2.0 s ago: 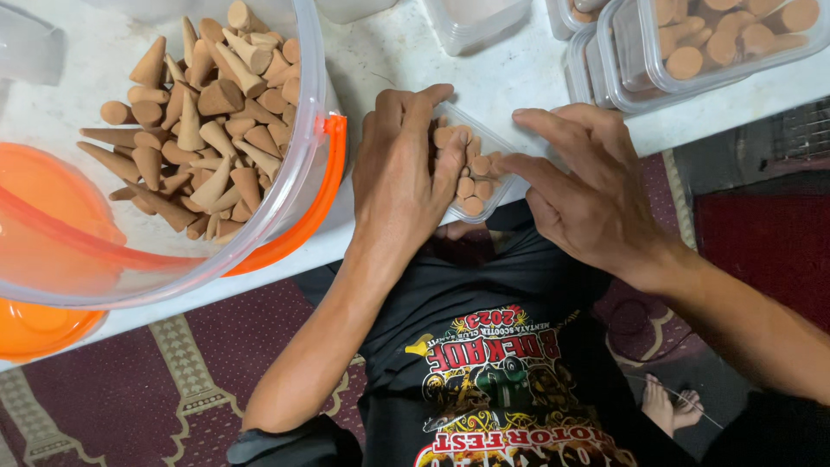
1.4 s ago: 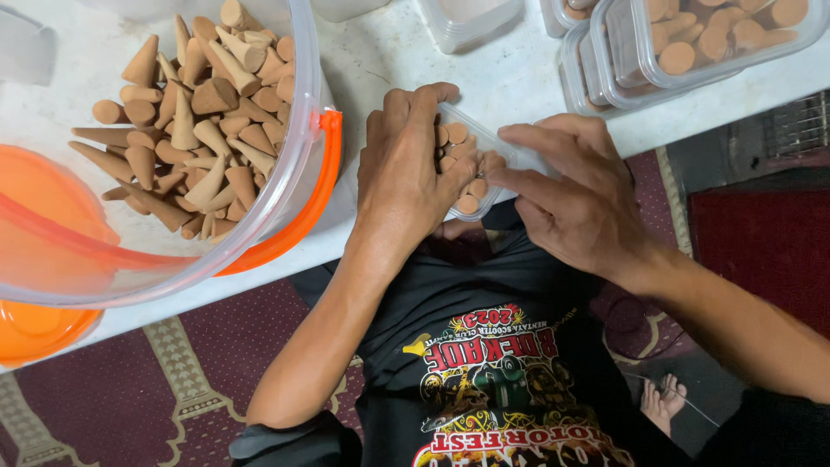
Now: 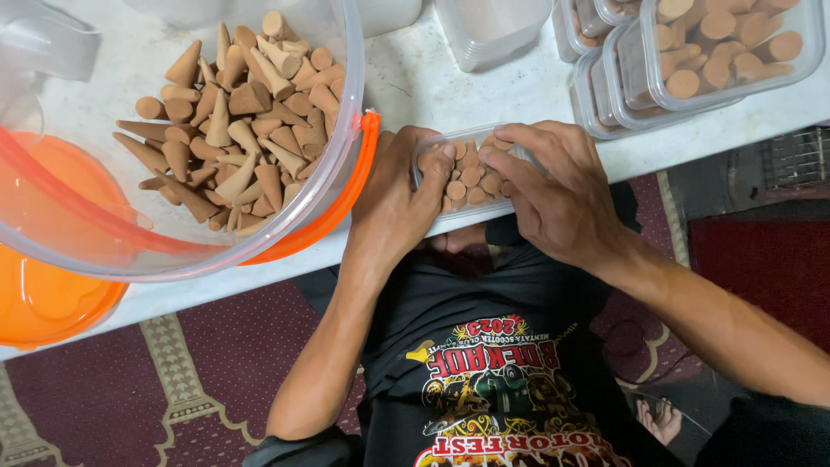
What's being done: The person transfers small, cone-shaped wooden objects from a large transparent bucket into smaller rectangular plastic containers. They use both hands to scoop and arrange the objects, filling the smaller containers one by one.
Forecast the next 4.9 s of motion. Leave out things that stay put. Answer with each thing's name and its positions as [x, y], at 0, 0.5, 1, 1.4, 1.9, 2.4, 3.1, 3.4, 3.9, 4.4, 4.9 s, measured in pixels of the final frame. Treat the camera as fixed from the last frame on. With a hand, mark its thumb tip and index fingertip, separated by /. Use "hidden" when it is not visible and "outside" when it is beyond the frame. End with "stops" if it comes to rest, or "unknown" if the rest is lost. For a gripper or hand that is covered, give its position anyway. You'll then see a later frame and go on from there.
small clear rectangular container of brown cones: [472, 173] [482, 161] [481, 161] [481, 160] [485, 170] [487, 175] [489, 170] [486, 168] [486, 170] [486, 160] [483, 153]
left hand: [443, 146]/[438, 156] [465, 127]/[453, 119] [472, 135]/[454, 132] [467, 133]/[457, 133] [446, 142]/[458, 133] [439, 152]/[461, 136] [435, 138]/[456, 126] [473, 150]/[474, 135] [513, 221]/[496, 180] [490, 192]/[485, 163] [479, 188]/[486, 166]
right hand: [511, 172]/[485, 150] [516, 158]/[490, 129] [507, 167]/[492, 130] [505, 169]/[488, 128] [493, 181]/[471, 146] [491, 185]/[472, 150] [488, 183]/[475, 150] [490, 174]/[482, 142] [505, 199]/[515, 175] [509, 202]/[507, 165] [519, 184]/[522, 177]

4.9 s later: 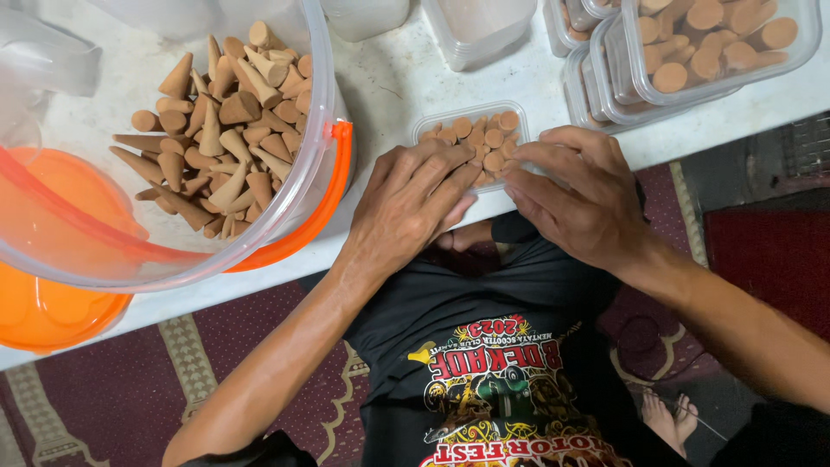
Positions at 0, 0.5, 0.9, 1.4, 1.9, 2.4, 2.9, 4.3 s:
small clear rectangular container of brown cones: [472, 152] [468, 174] [479, 169] [479, 163] [473, 170] stops
left hand: [470, 186]/[475, 165] [479, 197]/[462, 146] [460, 173]/[457, 118] [463, 157]/[453, 122] [472, 196]/[441, 121] [475, 212]/[441, 140] [475, 212]/[438, 138] [454, 212]/[430, 129]
right hand: [509, 181]/[512, 174] [500, 187]/[495, 152] [481, 175]/[479, 125] [492, 170]/[484, 128] [507, 184]/[504, 143] [494, 188]/[489, 172] [467, 179]/[461, 158] [445, 200]/[450, 182]

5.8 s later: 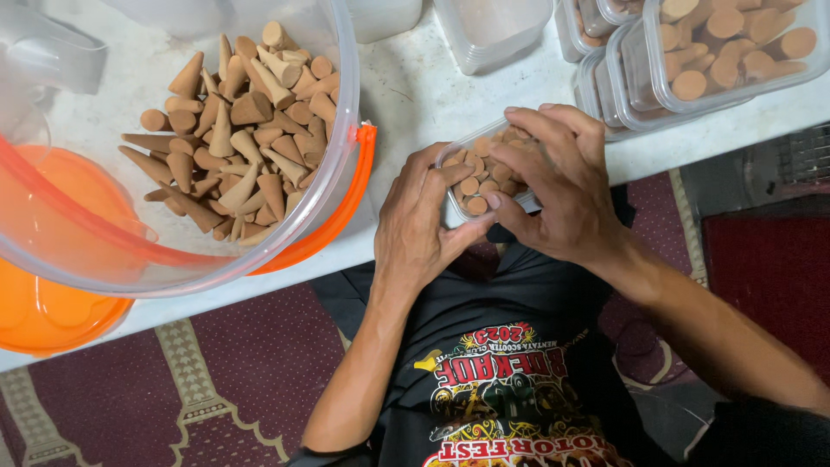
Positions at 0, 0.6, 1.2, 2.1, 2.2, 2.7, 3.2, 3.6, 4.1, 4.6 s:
small clear rectangular container of brown cones: [490, 170] [493, 173] [492, 172] [494, 175] [494, 173] [491, 170] [488, 170] [483, 165] [481, 163] [475, 160]
left hand: [494, 209]/[465, 171] [521, 217]/[484, 169] [517, 223]/[481, 170] [512, 224]/[495, 164] [515, 221]/[499, 156] [510, 217]/[499, 175] [502, 215]/[498, 169] [484, 213]/[484, 181] [485, 216]/[480, 201] [474, 213]/[463, 174]
right hand: [488, 189]/[490, 149] [518, 188]/[510, 151] [526, 177]/[512, 129] [527, 180]/[518, 152] [526, 188]/[528, 152] [525, 196]/[532, 164] [522, 196]/[528, 171] [505, 211]/[509, 176] [501, 211]/[495, 186] [496, 211]/[491, 192]

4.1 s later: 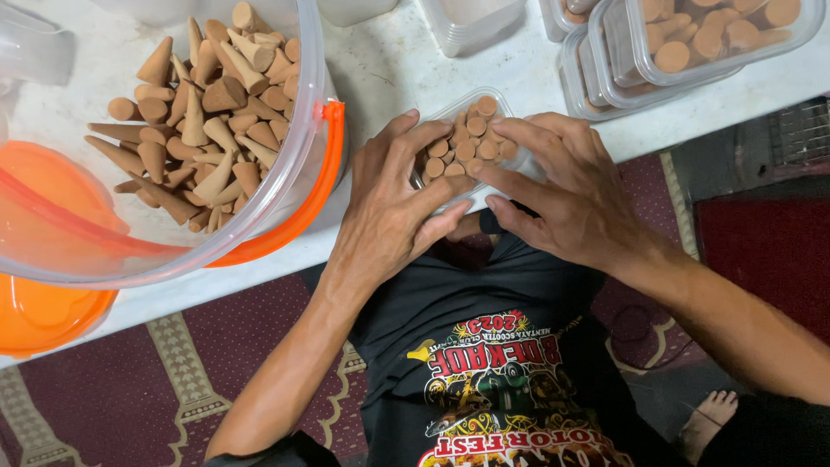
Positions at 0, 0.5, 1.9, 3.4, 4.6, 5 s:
left hand: [470, 200]/[465, 185] [460, 197]/[448, 157] [459, 188]/[426, 167] [450, 201]/[413, 140] [452, 199]/[431, 169] [479, 206]/[448, 140]
right hand: [488, 195]/[480, 169] [483, 196]/[477, 175] [459, 173]/[459, 164] [442, 175]/[444, 152] [448, 151]/[430, 140] [499, 127]/[478, 114]

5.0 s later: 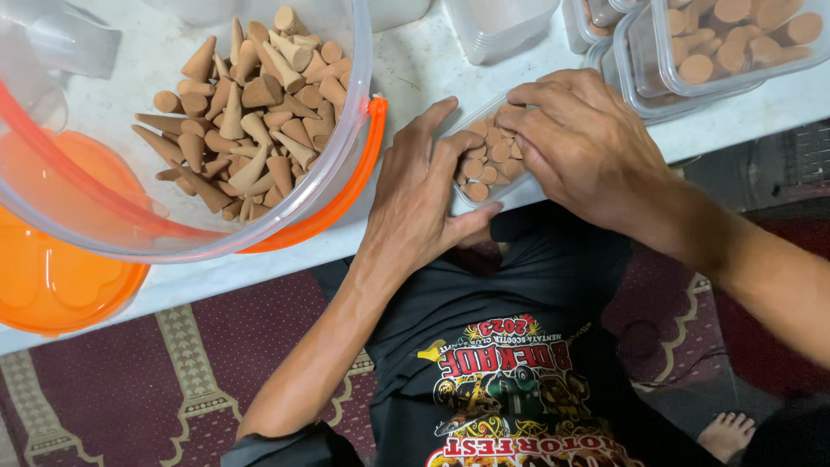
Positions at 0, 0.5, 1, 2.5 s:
left hand: [499, 207]/[473, 142] [463, 201]/[483, 128] [490, 195]/[473, 153] [493, 200]/[457, 128]
right hand: [524, 131]/[504, 117] [518, 153]/[516, 148] [523, 152]/[522, 134] [485, 161]/[474, 130]

